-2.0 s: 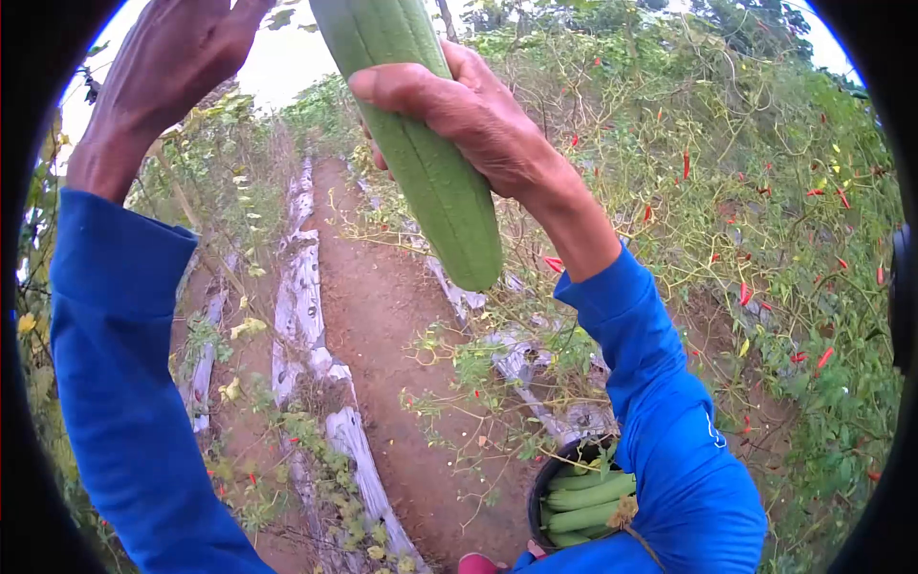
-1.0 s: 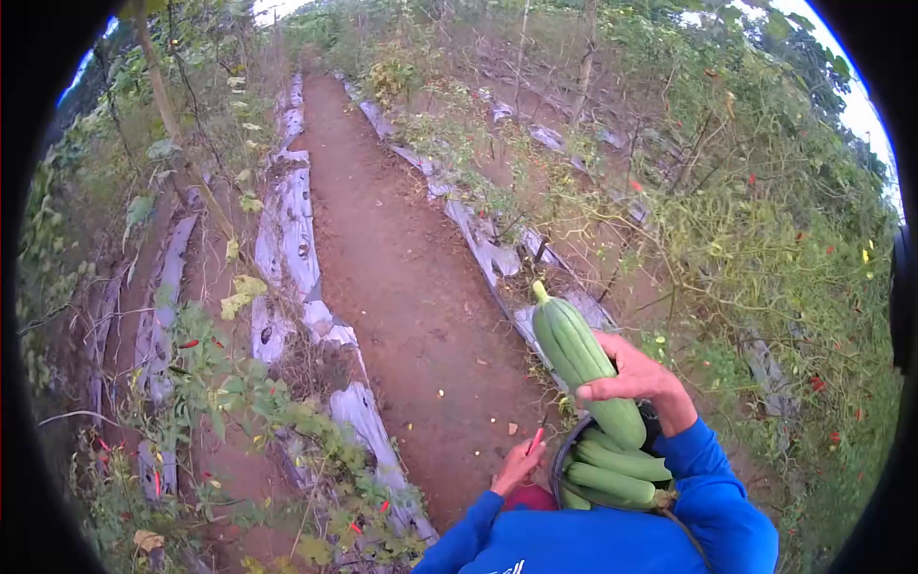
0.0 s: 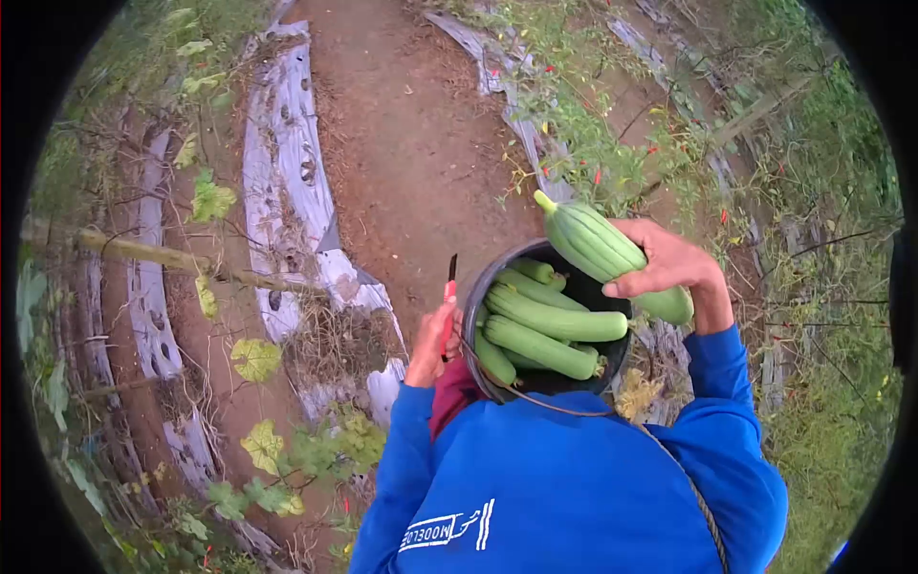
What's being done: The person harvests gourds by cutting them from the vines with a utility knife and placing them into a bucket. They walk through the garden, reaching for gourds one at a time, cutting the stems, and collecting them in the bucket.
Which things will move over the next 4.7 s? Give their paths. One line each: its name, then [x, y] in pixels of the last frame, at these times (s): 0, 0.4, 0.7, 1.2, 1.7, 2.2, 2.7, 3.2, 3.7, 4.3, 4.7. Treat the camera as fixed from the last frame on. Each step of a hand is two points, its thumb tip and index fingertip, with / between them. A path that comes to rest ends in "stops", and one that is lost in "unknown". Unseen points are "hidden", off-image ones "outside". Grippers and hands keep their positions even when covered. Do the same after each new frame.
red utility knife: [450, 287] [349, 203] [325, 113] [321, 21] outside outside outside outside outside outside outside
black bucket: [545, 323] [445, 191] [397, 88] outside outside outside outside outside outside stops
long green gourd: [614, 261] [511, 159] [415, 72] [383, 17] stops
left hand: [451, 296]/[459, 319] [347, 201]/[355, 219] [324, 112]/[334, 123] [320, 18]/[325, 24] outside outside outside outside outside outside outside
right hand: [609, 292]/[586, 249] [479, 180]/[487, 163] [390, 91]/[400, 78] outside outside outside outside outside outside outside outside

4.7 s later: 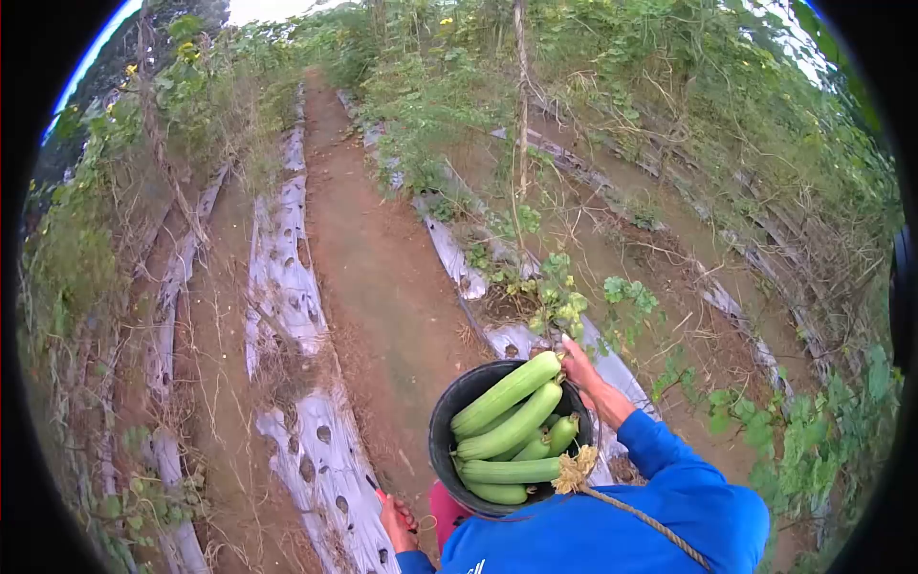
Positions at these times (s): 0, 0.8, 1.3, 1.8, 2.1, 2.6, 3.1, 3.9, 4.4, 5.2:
red utility knife: [382, 494] [294, 285] [296, 267] [274, 174] [284, 176] [288, 162] [260, 105] [215, 100] [198, 97] [216, 90]
black bucket: [512, 438] [371, 248] [333, 185] [318, 146] [321, 139] [319, 128] [309, 114] [302, 110] stops
left hand: [387, 492]/[398, 501] [296, 288]/[300, 296] [299, 266]/[303, 269] [275, 175]/[277, 180] [287, 176]/[288, 179] [289, 161]/[291, 164] [261, 104]/[263, 107] [217, 98]/[215, 105] [199, 96]/[198, 102] [217, 90]/[217, 94]
right hand: [568, 336]/[540, 359] [409, 189]/[397, 207] [347, 149]/[345, 161] [336, 120]/[333, 129] [337, 117]/[334, 125] [331, 109]/[328, 116] [321, 94]/[320, 102] [285, 99]/[287, 103] [242, 93]/[241, 93] [226, 88]/[222, 91]

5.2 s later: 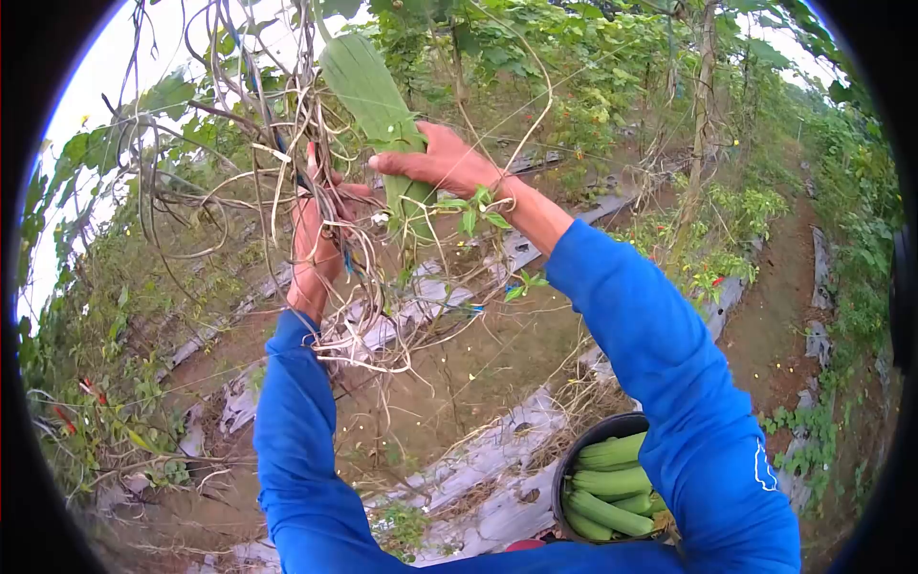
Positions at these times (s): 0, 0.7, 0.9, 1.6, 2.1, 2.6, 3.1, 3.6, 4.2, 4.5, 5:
red utility knife: [313, 155] [321, 89] [294, 129] [559, 333] [674, 436] [713, 398] [789, 315] [779, 299] [768, 224] [776, 153] [759, 69]
long green gourd: [384, 129] [425, 169] [458, 183] [791, 440] [831, 502] [828, 486] [837, 393] [833, 327] hidden hidden hidden
left hand: [315, 163]/[337, 177] [291, 141]/[286, 125] [294, 138]/[291, 120] unknown
right hand: [374, 166]/[387, 154] [440, 195]/[431, 178] [496, 198]/[466, 192] unknown

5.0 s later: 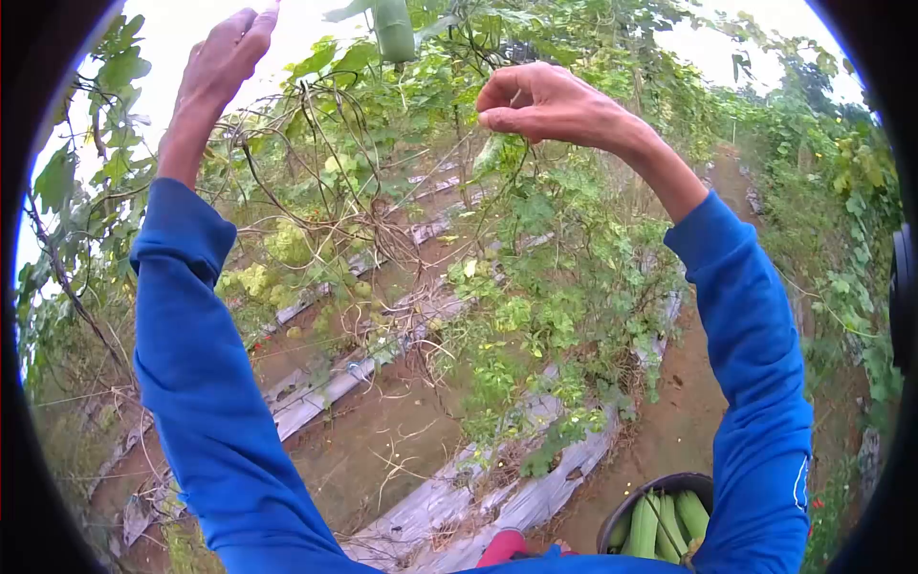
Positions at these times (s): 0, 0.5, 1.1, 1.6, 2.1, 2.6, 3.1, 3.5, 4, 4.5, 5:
red utility knife: [274, 9] hidden hidden hidden hidden hidden hidden hidden [516, 419] [630, 401] [762, 292]
short green gourd: [393, 26] [393, 26] [390, 29] [398, 40] [416, 48] [428, 66] [621, 240] [693, 511] outside [703, 559] [703, 559]
leafy vine shoot: hidden hidden hidden hidden hidden hidden [830, 318] [830, 318] [830, 318] [830, 318] [872, 315]
left hand: [273, 8]/[259, 31] outside/[305, 11] outside/[330, 2] outside/[329, 2] outside/[339, 6] [274, 120]/[272, 120] [227, 132]/[213, 136] [334, 247]/[327, 209] [515, 425]/[514, 421] [630, 406]/[622, 410] [765, 296]/[758, 304]
right hand: [486, 122]/[488, 115] [430, 44]/[439, 34] [383, 35]/[394, 31] [388, 37]/[383, 44] [403, 49]/[396, 55] [412, 77]/[415, 79] [620, 254]/[601, 252] [682, 531]/[693, 523] outside unknown

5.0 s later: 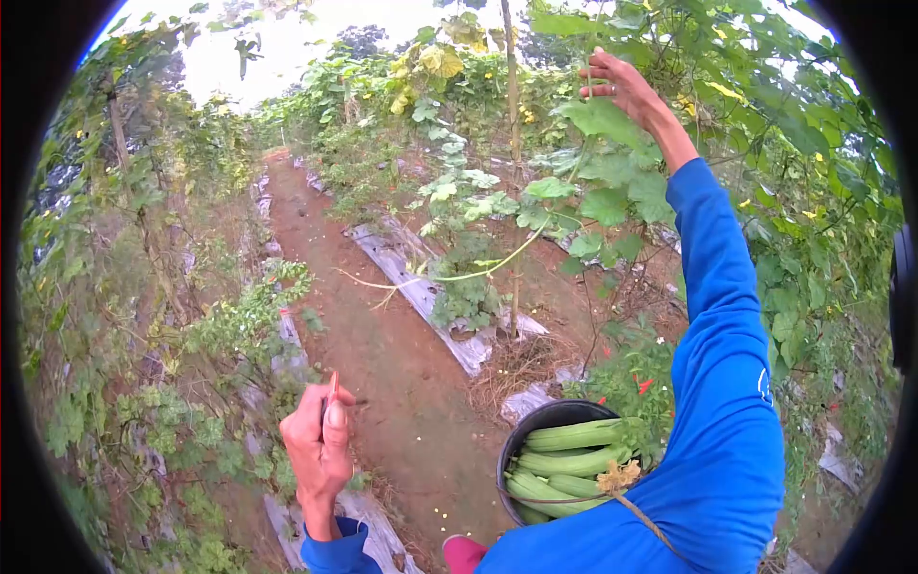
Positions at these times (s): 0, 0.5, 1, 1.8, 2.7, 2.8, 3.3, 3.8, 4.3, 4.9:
red utility knife: [333, 390] [229, 171] [241, 121] hidden [226, 331] [204, 350] hidden hidden hidden hidden
leafy vine shoot: [545, 218] [360, 100] [344, 38] hidden hidden hidden hidden hidden hidden hidden
left hand: [341, 405]/[344, 403] [238, 168]/[239, 174] [244, 125]/[242, 138] unknown
right hand: [597, 50]/[586, 65] [459, 6]/[449, 7] outside unknown

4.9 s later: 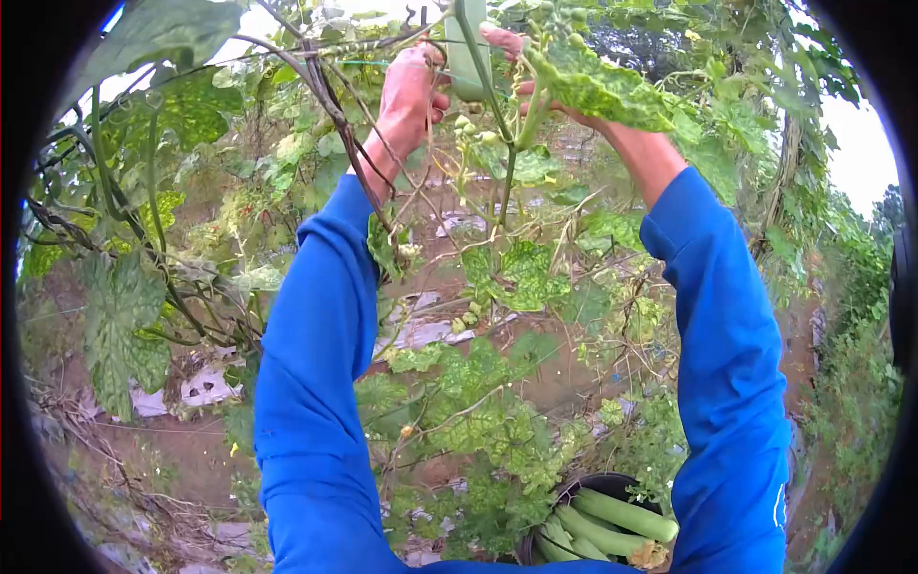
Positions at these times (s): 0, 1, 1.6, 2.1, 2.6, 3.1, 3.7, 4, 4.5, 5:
black bucket: [595, 524] [595, 524] [595, 524] [595, 524] [595, 524] [595, 524] outside outside outside hidden
long green gourd: [624, 515] [624, 515] [624, 515] [624, 515] hidden outside stops
short green gourd: [468, 50] [571, 130] outside outside outside stops
left hand: [431, 51]/[440, 63] [351, 82]/[356, 93] outside/[575, 573] outside outside outside unknown
right hand: [516, 55]/[502, 56] [639, 108]/[598, 125] outside unknown

